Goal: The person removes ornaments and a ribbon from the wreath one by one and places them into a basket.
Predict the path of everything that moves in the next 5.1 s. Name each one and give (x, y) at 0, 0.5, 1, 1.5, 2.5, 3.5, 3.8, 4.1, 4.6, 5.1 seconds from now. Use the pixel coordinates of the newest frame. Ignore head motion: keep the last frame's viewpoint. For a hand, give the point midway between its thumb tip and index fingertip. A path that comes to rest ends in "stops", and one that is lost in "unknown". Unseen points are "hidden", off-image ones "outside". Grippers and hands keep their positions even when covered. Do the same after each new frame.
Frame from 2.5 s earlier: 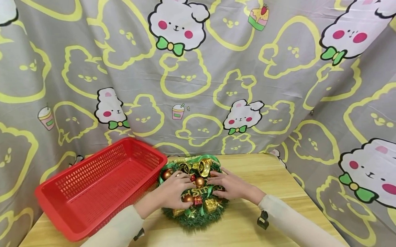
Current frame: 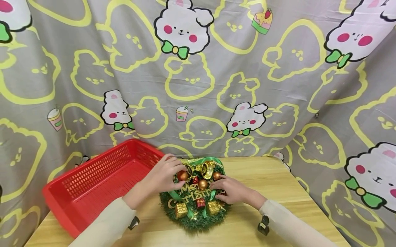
copper-gold ball ornament: (183, 176) (168, 156) (147, 140) (134, 140) (129, 156) (128, 164) stops
left hand: (185, 178) (168, 157) (147, 140) (134, 140) (129, 157) (128, 164) (128, 164) (128, 164) (128, 163) (129, 156)

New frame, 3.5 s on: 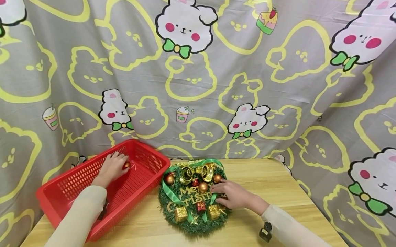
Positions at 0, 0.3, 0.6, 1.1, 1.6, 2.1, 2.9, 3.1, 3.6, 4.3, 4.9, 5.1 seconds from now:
left hand: (127, 165) (126, 165) (127, 165) (126, 164) (128, 157) (138, 144) (168, 151) (174, 158) (180, 177) (173, 181) stops

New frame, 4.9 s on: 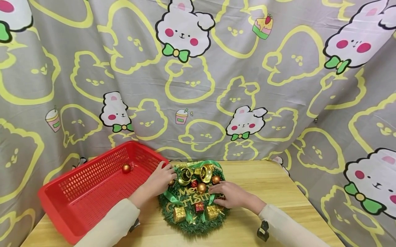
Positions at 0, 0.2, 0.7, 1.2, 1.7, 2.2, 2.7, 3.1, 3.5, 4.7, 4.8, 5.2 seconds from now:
copper-gold ball ornament: (171, 182) (171, 182) (171, 183) (172, 182) (172, 177) (171, 170) (165, 163) (160, 159) (154, 152) (133, 151) (132, 152) (132, 156)
left hand: (171, 181) (170, 182) (171, 185) (173, 184) (174, 180) (173, 173) (165, 165) (160, 160) (153, 154) (131, 154) (131, 155) (131, 158)

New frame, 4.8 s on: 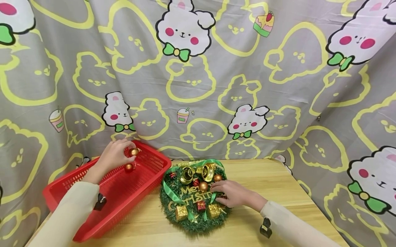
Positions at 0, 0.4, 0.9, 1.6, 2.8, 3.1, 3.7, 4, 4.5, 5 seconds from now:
copper-gold ball ornament: (134, 152) (134, 155) (135, 160) (137, 167) (137, 171) stops
left hand: (133, 154) (134, 157) (136, 162) (137, 170) (138, 173) (139, 173) (139, 171) (139, 168) (143, 156) (157, 151)

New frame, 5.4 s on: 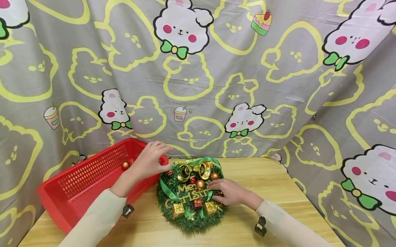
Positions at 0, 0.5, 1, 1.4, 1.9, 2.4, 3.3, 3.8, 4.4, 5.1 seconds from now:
copper-gold ball ornament: (200, 184) (200, 184) (200, 184) (200, 184) (200, 184) (200, 184) (200, 185) (200, 185) (199, 180) (188, 163)
left hand: (173, 158) (195, 177) (201, 181) (203, 184) (201, 186) (202, 187) (203, 189) (202, 188) (200, 183) (190, 166)

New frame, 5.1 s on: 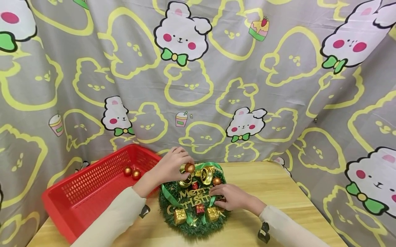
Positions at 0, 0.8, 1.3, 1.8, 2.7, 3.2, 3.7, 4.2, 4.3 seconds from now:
copper-gold ball ornament: (189, 167) (163, 152) (147, 147) (135, 150) (123, 160) (121, 168) (122, 171) stops
left hand: (190, 170) (163, 154) (146, 148) (134, 151) (122, 162) (121, 170) (121, 173) stops

